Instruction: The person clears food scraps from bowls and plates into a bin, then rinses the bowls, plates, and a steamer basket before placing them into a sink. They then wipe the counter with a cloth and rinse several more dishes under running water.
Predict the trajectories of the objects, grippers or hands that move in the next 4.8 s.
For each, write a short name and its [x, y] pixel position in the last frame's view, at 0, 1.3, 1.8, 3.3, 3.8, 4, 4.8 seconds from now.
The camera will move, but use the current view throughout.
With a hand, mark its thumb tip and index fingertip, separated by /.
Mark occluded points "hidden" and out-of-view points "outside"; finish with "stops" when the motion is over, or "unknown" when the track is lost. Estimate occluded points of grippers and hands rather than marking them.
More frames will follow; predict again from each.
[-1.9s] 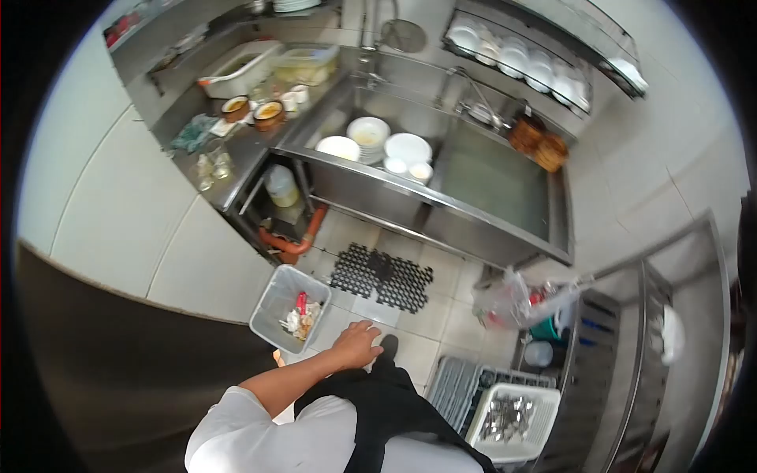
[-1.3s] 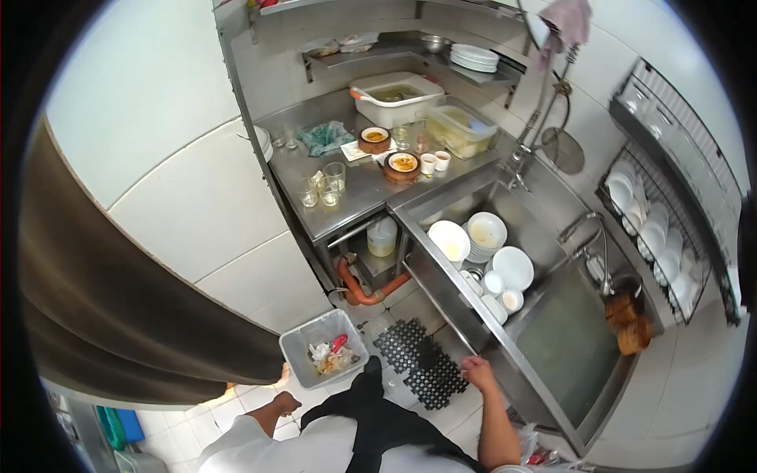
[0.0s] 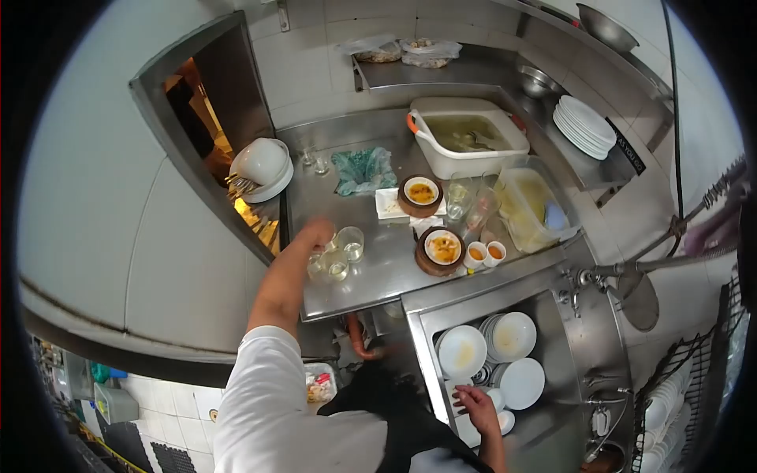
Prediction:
small white dish with brown-yellow sauce: [421, 190] [422, 194] [419, 206] [465, 350] [496, 381] [512, 383] [570, 375]
long metal swivel faucet: [617, 412] [617, 412] [617, 412] [617, 412] [601, 383] stops
left hand: [323, 237]/[321, 237] [404, 178]/[404, 178] [402, 199]/[397, 194] [451, 345]/[453, 344] [486, 377]/[484, 376] [507, 382]/[505, 382] [358, 392]/[358, 392]
right hand: [461, 391]/[457, 386] [446, 355]/[442, 355] [444, 241]/[442, 243] [589, 408]/[595, 410] [567, 409]/[568, 408] [535, 393]/[525, 388] [578, 376]/[577, 376]

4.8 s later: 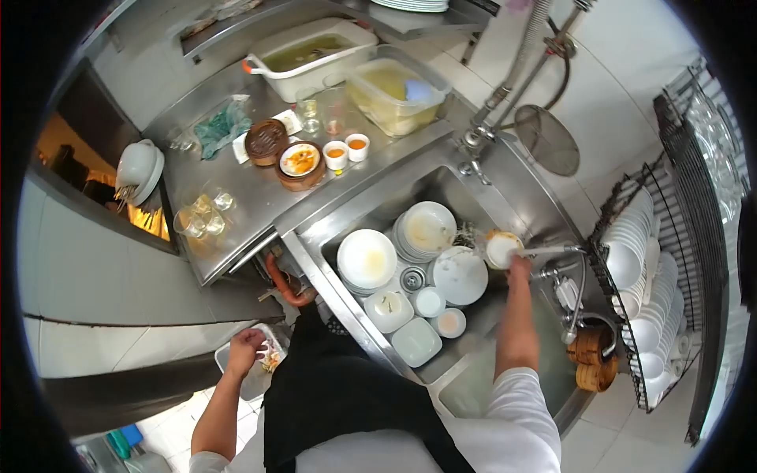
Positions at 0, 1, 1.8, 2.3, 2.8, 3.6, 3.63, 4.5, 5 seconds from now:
small white dish with brown-yellow sauce: [504, 250] [375, 82] hidden hidden hidden hidden hidden hidden hidden
small white dish with orange sauce: [300, 160] [300, 160] [298, 162] [303, 173] [351, 188] [515, 252] [514, 252] [520, 244] [422, 164]
left hand: [262, 333]/[265, 333] [242, 339]/[241, 337] [247, 363]/[248, 367] [237, 347]/[240, 350] [240, 353]/[242, 357] [245, 339]/[248, 341] [244, 341]/[247, 343] [239, 346]/[243, 347] [244, 357]/[245, 363]
right hand: [514, 249]/[515, 249] [385, 97]/[382, 98] [290, 155]/[287, 149] [296, 157]/[306, 153] [358, 177]/[360, 177] [523, 251]/[521, 253] [524, 250]/[522, 252] [520, 247]/[522, 247] [435, 166]/[434, 169]

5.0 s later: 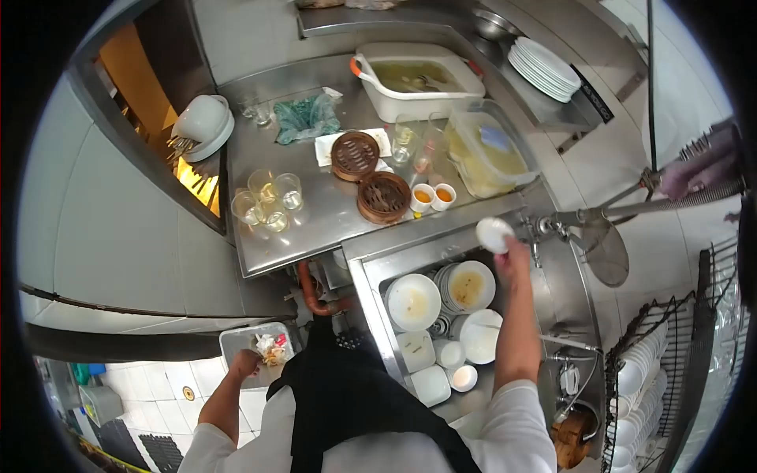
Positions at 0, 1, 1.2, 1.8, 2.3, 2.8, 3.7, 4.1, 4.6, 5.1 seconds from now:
bamboo steamer basket: [383, 197] [373, 196] [393, 254] [516, 430] [516, 430] [516, 430] hidden hidden hidden hidden
bamboo steamer basket: [355, 156] [355, 156] [355, 156] [355, 156] [355, 158] [468, 346] hidden hidden hidden hidden
crumpled white napkin: hidden hidden [383, 177] [383, 177] [383, 177] [383, 177] [370, 180] [359, 138] [318, 109] [304, 121]
left hand: [261, 357]/[261, 362] [253, 344]/[254, 346] [261, 354]/[263, 354] [268, 336]/[272, 336] [265, 339]/[268, 331] [288, 322]/[288, 320] [272, 368]/[271, 364] [272, 348]/[274, 345] [266, 348]/[269, 353] [249, 360]/[251, 365]
right hand: [507, 243]/[504, 244] [393, 182]/[395, 179] [418, 255]/[419, 253] [472, 354]/[470, 354] [370, 164]/[375, 173] [481, 355]/[473, 361] [359, 182]/[358, 174] [352, 141]/[356, 130] [319, 112]/[319, 107] [314, 93]/[316, 88]

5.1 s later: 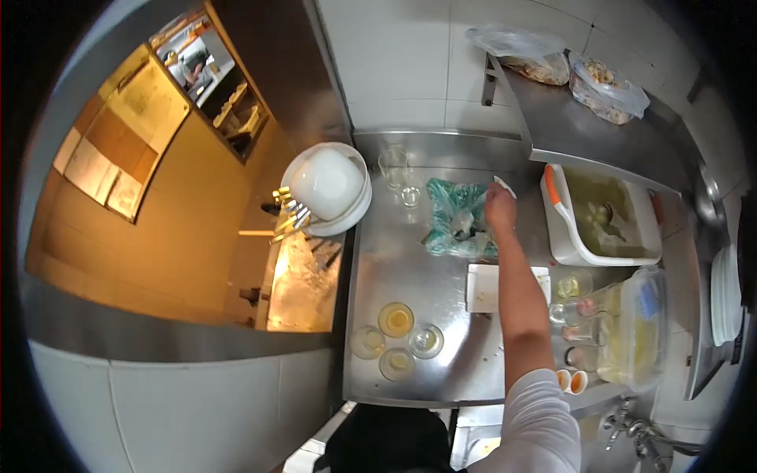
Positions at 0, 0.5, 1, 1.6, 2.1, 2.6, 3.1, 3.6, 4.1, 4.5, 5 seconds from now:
white rectangular plate: [507, 290] [507, 290] [507, 290] [510, 278] [500, 313] [692, 252] [691, 213] [691, 197] stops
left hand: [316, 434]/[316, 435] [319, 434]/[318, 434] [335, 420]/[334, 418] unknown
right hand: [487, 192]/[490, 184] [511, 192]/[514, 182] [501, 313]/[496, 313] [506, 289]/[506, 294] [513, 328]/[517, 318] [711, 274]/[707, 260] [716, 215]/[707, 215] [704, 199]/[700, 198] [704, 209]/[703, 204] [482, 318]/[480, 296] [407, 347]/[404, 340]

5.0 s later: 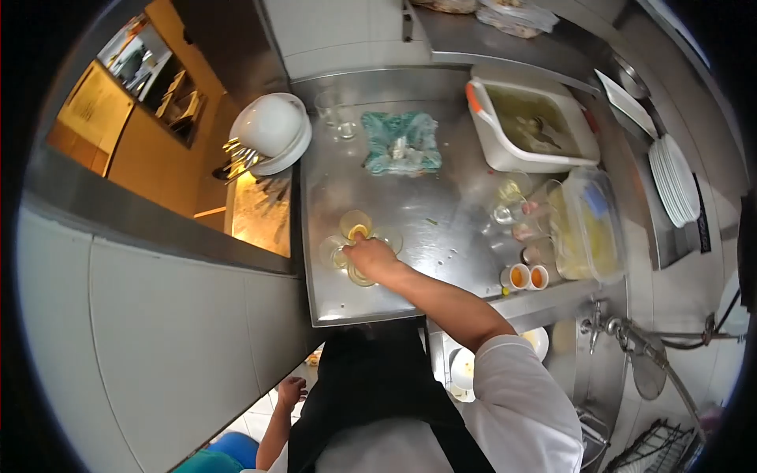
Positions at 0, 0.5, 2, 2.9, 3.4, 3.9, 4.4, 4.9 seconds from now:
bunch of four drinking glasses: [360, 247] [486, 252] [498, 244] [498, 252] [490, 250] stops
pair of clear glasses: [337, 117] [337, 117] [450, 183] [482, 190] stops
stack of white square bowls: [267, 125] [267, 125] [267, 125] [267, 125] [267, 125] [268, 127] [266, 125] [284, 146]
round white plates with cutlery and sauce cups: [271, 136] [271, 136] [271, 136] [271, 136] [271, 136] [269, 135] [270, 136] [289, 153]
left hand: [303, 378]/[304, 377] [305, 369]/[306, 370] [302, 389]/[302, 385] [304, 384]/[302, 384] [303, 375]/[306, 376] [304, 422]/[304, 420] [306, 385]/[308, 383] [301, 228]/[302, 222]
right hand: [361, 255]/[358, 250] [492, 253]/[484, 240] [448, 192]/[450, 190] [475, 244]/[473, 230] [362, 249]/[365, 233] [292, 134]/[309, 123] [291, 138]/[298, 129] [309, 168]/[318, 159]

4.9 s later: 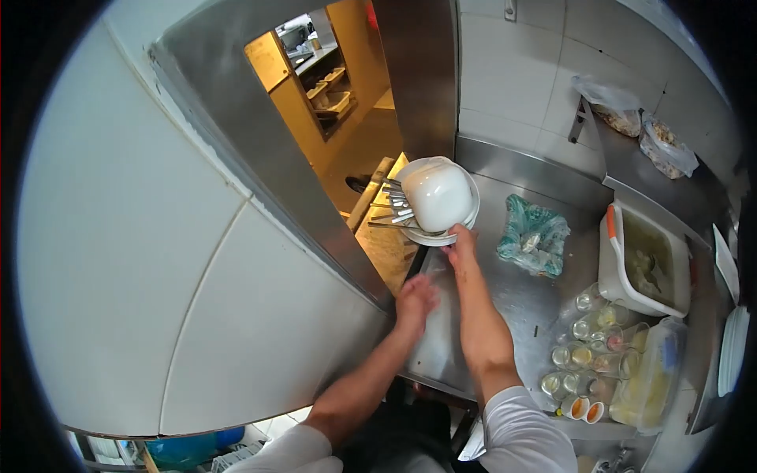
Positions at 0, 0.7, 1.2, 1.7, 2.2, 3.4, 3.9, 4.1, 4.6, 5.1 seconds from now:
stack of white square bowls: [436, 195] [483, 275] [490, 320] [497, 323] [517, 346] [536, 448] outside outside outside outside
round white plates with cutlery and sauce cups: [435, 202] [476, 275] [482, 315] stops
left hand: [425, 280]/[425, 274] [460, 312]/[458, 306] [468, 394]/[461, 384] [494, 311]/[480, 305] [499, 386]/[510, 371] [481, 427]/[497, 417] [433, 446]/[446, 440] [435, 454]/[446, 447] [435, 465]/[445, 460] [457, 409]/[463, 391]
right hand: [452, 227]/[461, 221] [491, 314]/[500, 292] [503, 359]/[510, 342] [513, 350]/[517, 344] [532, 358]/[512, 348] [523, 469]/[540, 450] outside outside outside outside

